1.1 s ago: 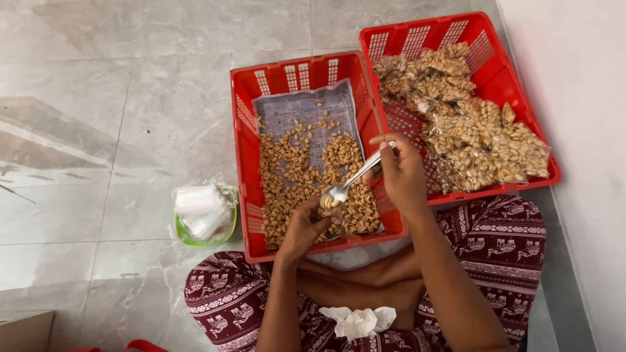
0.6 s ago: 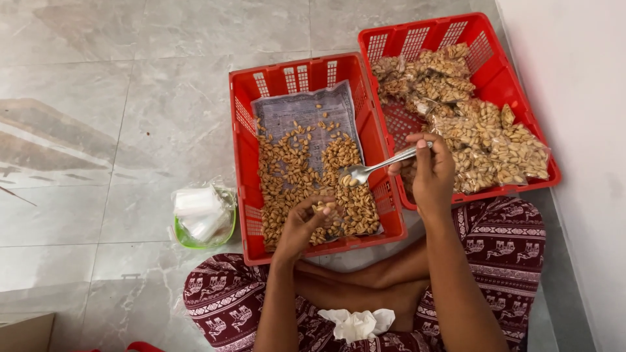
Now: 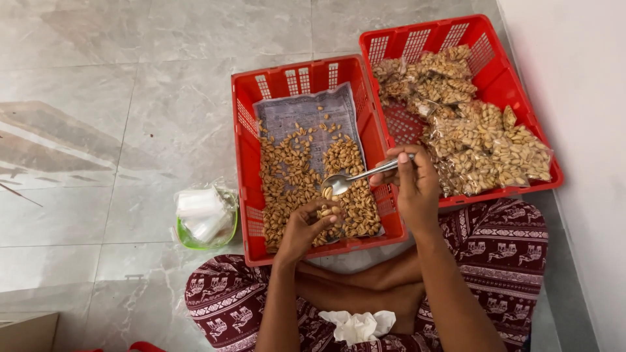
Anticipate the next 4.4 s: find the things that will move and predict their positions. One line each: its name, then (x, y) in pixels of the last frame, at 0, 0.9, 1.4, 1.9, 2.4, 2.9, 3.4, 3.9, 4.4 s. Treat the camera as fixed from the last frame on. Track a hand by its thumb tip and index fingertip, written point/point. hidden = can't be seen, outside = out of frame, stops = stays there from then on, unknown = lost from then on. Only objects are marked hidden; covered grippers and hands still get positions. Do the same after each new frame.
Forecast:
metal spoon: (364, 174) (387, 174) (350, 206) (342, 209) (360, 201) (369, 215) hidden hidden hidden
left hand: (342, 215)/(340, 200) (338, 213)/(332, 193) (343, 223)/(343, 200) (338, 220)/(338, 202) (329, 207)/(333, 193) (326, 209)/(332, 206) (338, 215)/(333, 211) (317, 205)/(317, 205) (317, 204)/(319, 192)
right hand: (407, 158)/(391, 158) (414, 163)/(402, 165) (365, 196)/(354, 202) (359, 206)/(345, 208) (372, 201)/(367, 199) (369, 238)/(378, 240) (336, 213)/(337, 212) (338, 205)/(339, 206) (350, 204)/(350, 201)

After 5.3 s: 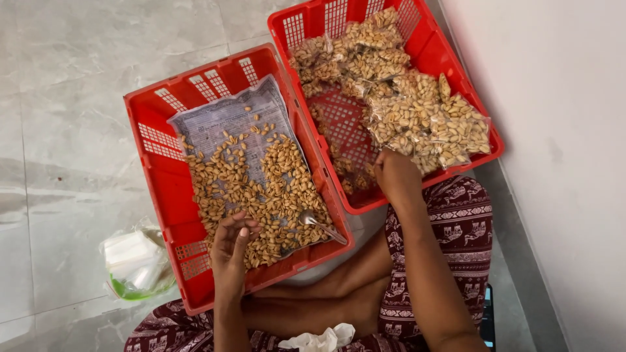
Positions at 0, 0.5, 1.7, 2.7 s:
small clear plastic bag of peanuts: (370, 174) (362, 179) (354, 188) (354, 188)
left hand: (245, 231)/(245, 215) (245, 230)/(245, 215) (209, 232)/(221, 236) (140, 257)/(141, 248)
right hand: (372, 166)/(377, 171) (370, 174)/(379, 186) (281, 252)/(277, 247) (283, 252)/(279, 246)

